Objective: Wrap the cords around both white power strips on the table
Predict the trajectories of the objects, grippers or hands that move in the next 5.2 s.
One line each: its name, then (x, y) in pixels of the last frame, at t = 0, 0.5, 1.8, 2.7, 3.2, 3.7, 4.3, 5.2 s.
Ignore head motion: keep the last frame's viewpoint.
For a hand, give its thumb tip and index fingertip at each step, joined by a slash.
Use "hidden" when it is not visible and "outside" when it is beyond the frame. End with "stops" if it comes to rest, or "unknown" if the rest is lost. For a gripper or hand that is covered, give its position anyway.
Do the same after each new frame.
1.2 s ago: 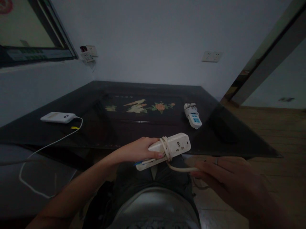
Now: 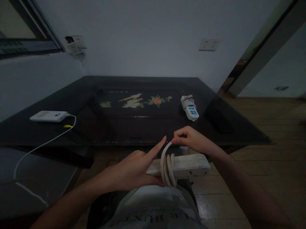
white power strip with red switch and cord: (172, 168) (161, 142) (170, 139) (175, 154) (160, 135) (133, 128) (156, 148) (155, 142)
left hand: (164, 184)/(165, 139) (158, 153)/(161, 132) (157, 151)/(156, 144) (151, 162)/(154, 152) (140, 146)/(140, 138) (125, 137)/(121, 133) (148, 158)/(149, 148) (129, 157)/(133, 141)

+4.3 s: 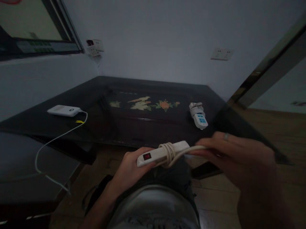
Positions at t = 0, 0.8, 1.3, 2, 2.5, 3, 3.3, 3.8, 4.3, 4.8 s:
white power strip with red switch and cord: (164, 154) (165, 148) (143, 130) (150, 135) (167, 155) (181, 181) (186, 185) (182, 172) stops
left hand: (155, 164)/(156, 154) (140, 161)/(143, 145) (131, 139)/(130, 134) (144, 147)/(142, 138) (158, 165)/(161, 153) (164, 190)/(168, 174) (162, 192)/(159, 172) (159, 183)/(156, 164) (165, 184)/(160, 165) (164, 182)/(160, 166)
right hand: (194, 150)/(193, 149) (178, 150)/(177, 156) (188, 185)/(183, 190) (198, 185)/(171, 183) (206, 136)/(196, 140) (165, 127)/(160, 132) (160, 136)/(163, 152) (171, 149)/(166, 146) (165, 150)/(159, 146) (173, 146)/(167, 145)

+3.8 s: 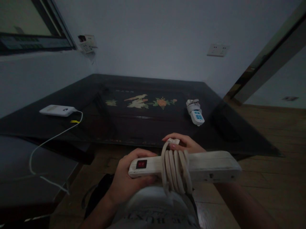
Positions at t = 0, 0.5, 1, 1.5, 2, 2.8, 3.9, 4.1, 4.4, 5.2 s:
white power strip with red switch and cord: (179, 167) (183, 169) (181, 167) (179, 167) (158, 134) (161, 135) (162, 145) (162, 145) (163, 141) (175, 124)
left hand: (156, 179)/(153, 161) (162, 180)/(158, 162) (162, 178)/(158, 163) (154, 174)/(154, 159) (146, 139)/(144, 135) (149, 139)/(148, 136) (160, 134)/(160, 135) (159, 132)/(159, 133) (162, 129)/(161, 130) (181, 131)/(169, 113)
right hand: (168, 145)/(163, 143) (163, 147)/(156, 143) (170, 143)/(164, 142) (167, 142)/(160, 144) (161, 160)/(163, 149) (165, 163)/(155, 158) (157, 157)/(155, 137) (160, 152)/(155, 136) (163, 150)/(154, 130) (173, 112)/(172, 111)

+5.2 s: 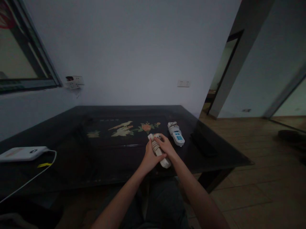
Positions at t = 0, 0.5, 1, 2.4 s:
white power strip with red switch and cord: (158, 149) (158, 150) (159, 146) (164, 133)
left hand: (164, 155)/(152, 138) (161, 152)/(153, 137) (158, 147)/(157, 134) (162, 132)/(151, 128)
right hand: (155, 138)/(154, 137) (156, 137)/(155, 136) (160, 146)/(161, 138) (163, 143)/(164, 135)

